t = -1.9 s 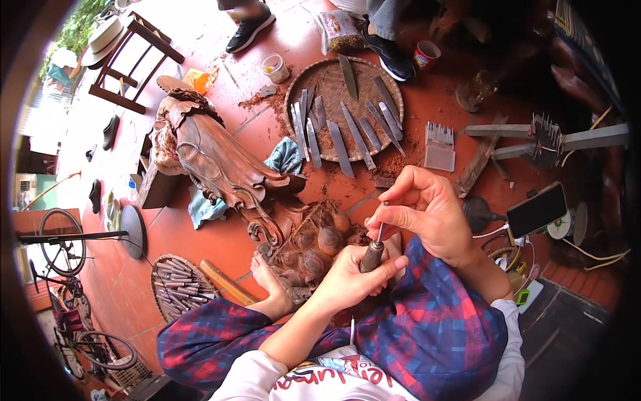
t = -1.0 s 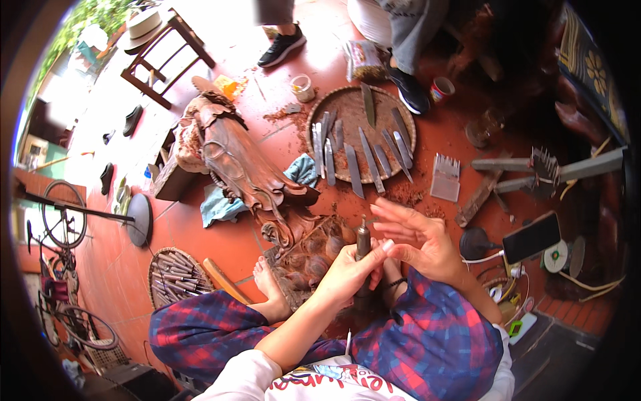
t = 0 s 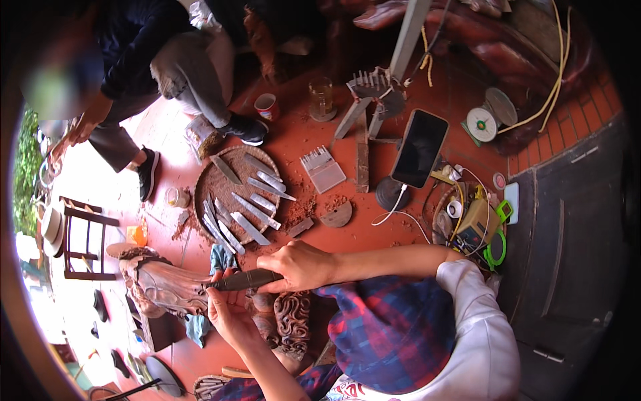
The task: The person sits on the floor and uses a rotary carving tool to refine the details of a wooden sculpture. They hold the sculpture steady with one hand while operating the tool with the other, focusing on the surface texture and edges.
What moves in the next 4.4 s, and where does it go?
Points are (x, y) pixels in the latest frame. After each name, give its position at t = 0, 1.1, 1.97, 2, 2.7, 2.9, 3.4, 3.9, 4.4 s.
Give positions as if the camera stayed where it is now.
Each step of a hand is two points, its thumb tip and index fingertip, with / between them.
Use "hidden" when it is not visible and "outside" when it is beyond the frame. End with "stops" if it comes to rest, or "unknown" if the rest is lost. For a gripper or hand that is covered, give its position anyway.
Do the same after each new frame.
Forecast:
dark handheld rotary carving tool: (248, 280) (269, 280) (240, 292) (242, 290) (190, 292) (211, 282) (211, 293) (209, 228) (209, 154)
left hand: (208, 291)/(217, 273) (226, 290)/(231, 275) (197, 309)/(203, 293) (197, 307)/(204, 291) (165, 313)/(170, 292) (168, 314)/(171, 292) (174, 300)/(183, 271) (181, 237)/(187, 221) (349, 284)/(355, 267)
right hand: (263, 293)/(270, 273) (492, 223)/(494, 215) (486, 235)/(486, 221) (485, 236)/(485, 222) (475, 216)/(480, 202) (389, 250)/(379, 242) (247, 317)/(167, 275) (201, 239)/(183, 234) (183, 161)/(175, 154)

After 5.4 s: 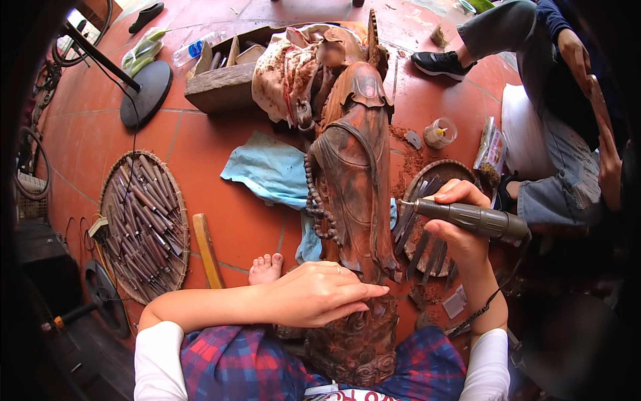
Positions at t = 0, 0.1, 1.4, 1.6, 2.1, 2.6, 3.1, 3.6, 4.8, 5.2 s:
dark handheld rotary carving tool: (473, 219) (470, 208) (445, 235) (443, 234) (442, 234) (440, 235) (442, 239) (438, 248) (441, 239) (439, 237)
left hand: (359, 313)/(384, 290) (368, 316)/(395, 291) (400, 310)/(441, 277) (403, 307)/(440, 272) (398, 302)/(437, 275) (395, 302)/(436, 274) (391, 303)/(434, 279) (388, 309)/(430, 288) (387, 301)/(427, 276) (387, 301)/(427, 275)
right hand: (426, 222)/(438, 203) (423, 209)/(436, 193) (397, 218)/(412, 210) (394, 217)/(411, 210) (394, 213)/(410, 208) (392, 211)/(408, 206) (394, 216)/(409, 210) (393, 227)/(406, 221) (391, 217)/(407, 211) (391, 214)/(407, 208)

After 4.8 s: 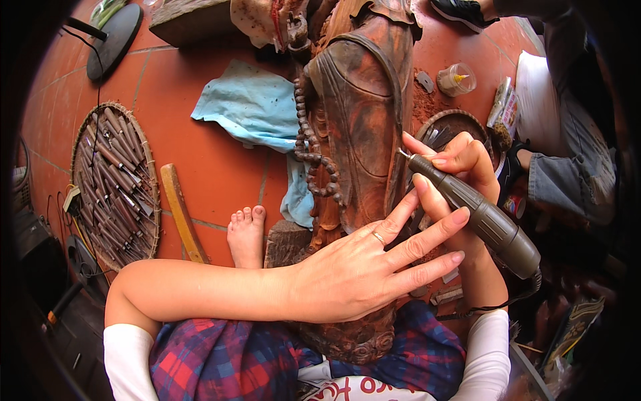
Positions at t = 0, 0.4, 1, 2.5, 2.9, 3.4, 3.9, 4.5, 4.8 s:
dark handheld rotary carving tool: (481, 214) (478, 211) (470, 236) (472, 240) (474, 239) (475, 231) (475, 233) (473, 230) (472, 242)
left hand: (398, 282)/(456, 259) (398, 281)/(456, 257) (389, 297)/(447, 279) (390, 301)/(448, 283) (391, 300)/(450, 284) (393, 297)/(451, 278) (391, 297)/(448, 278) (391, 295)/(446, 276) (387, 305)/(443, 285)
right hand: (416, 174)/(440, 169) (416, 170)/(439, 165) (411, 200)/(434, 194) (411, 208)/(432, 200) (412, 211)/(432, 203) (413, 203)/(436, 196) (412, 205)/(435, 198) (415, 198)/(436, 192) (411, 213)/(432, 205)

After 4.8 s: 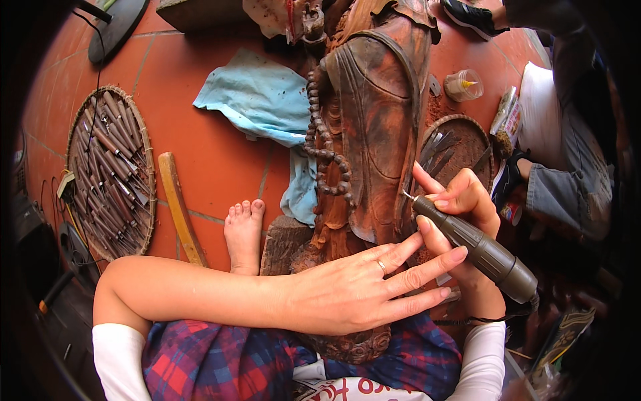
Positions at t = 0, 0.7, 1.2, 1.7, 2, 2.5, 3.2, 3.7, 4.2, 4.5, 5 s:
dark handheld rotary carving tool: (478, 248) (479, 246) (481, 247) (480, 247) (480, 245) (482, 243) (487, 227) (484, 239) (489, 227) (489, 220) (484, 241)
left hand: (390, 306)/(447, 289) (389, 308)/(445, 287) (390, 311)/(447, 293) (391, 311)/(447, 292) (390, 308)/(447, 289) (394, 307)/(451, 288) (400, 295)/(456, 277) (395, 310)/(454, 291) (401, 298)/(459, 277) (403, 290)/(460, 269) (395, 310)/(451, 289)
right hand: (420, 216)/(440, 209) (420, 215)/(441, 210) (419, 219)/(440, 213) (419, 217)/(440, 211) (419, 217)/(440, 210) (422, 213)/(443, 206) (428, 192)/(449, 187) (421, 216)/(441, 209) (428, 197)/(448, 191) (429, 184)/(451, 181) (421, 213)/(443, 207)

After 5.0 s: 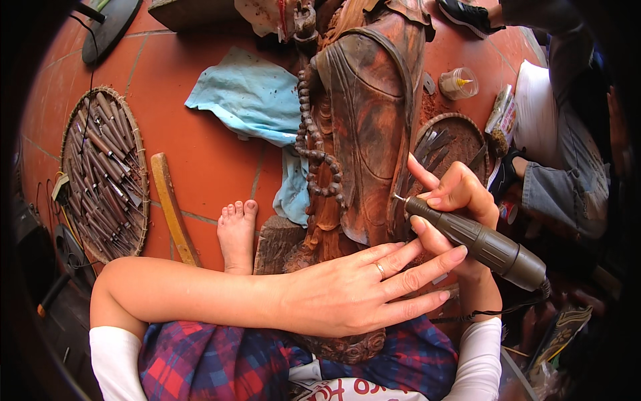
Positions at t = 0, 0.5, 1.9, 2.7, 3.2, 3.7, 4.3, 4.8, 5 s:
dark handheld rotary carving tool: (479, 243) (483, 230) (488, 216) (482, 233) (476, 253) (495, 231) (515, 251) (485, 216) (487, 220)
carved wooden robed statue: (364, 152) (362, 153) (362, 153) (362, 155) (361, 156) (361, 168) (372, 232) (365, 191) (366, 188)
left hand: (388, 312)/(446, 291) (393, 301)/(450, 283) (402, 290)/(455, 269) (392, 301)/(449, 282) (387, 321)/(437, 303) (362, 345)/(401, 336) (371, 380)/(419, 370) (437, 325)/(472, 298) (447, 313)/(482, 285)
right hand: (415, 214)/(437, 208) (421, 201)/(442, 194) (426, 181)/(450, 180) (420, 203)/(442, 195) (414, 231)/(436, 220) (449, 232)/(467, 215) (467, 251)/(481, 233) (436, 228)/(449, 210) (431, 218)/(451, 202)

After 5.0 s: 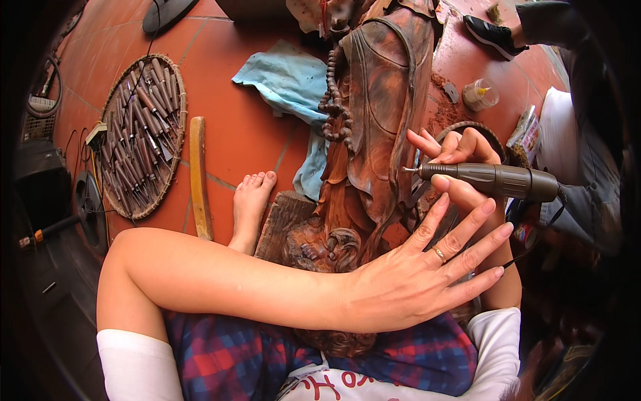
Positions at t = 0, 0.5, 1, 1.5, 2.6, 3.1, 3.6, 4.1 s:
dark handheld rotary carving tool: (491, 180) (485, 186) (484, 190) (482, 190) (485, 202) (482, 209) stops
left hand: (449, 295)/(489, 263) (445, 283)/(484, 246) (446, 279)/(482, 238) (441, 275)/(478, 237) (435, 293)/(477, 256) (423, 286)/(469, 255) (417, 278)/(462, 248) (416, 278)/(459, 247)
right hand: (433, 175)/(454, 161) (423, 169)/(444, 163) (420, 166)/(444, 162) (418, 167)/(442, 166) (419, 192)/(443, 183) (426, 188)/(444, 179) (419, 183)/(440, 176) (417, 183)/(438, 176)

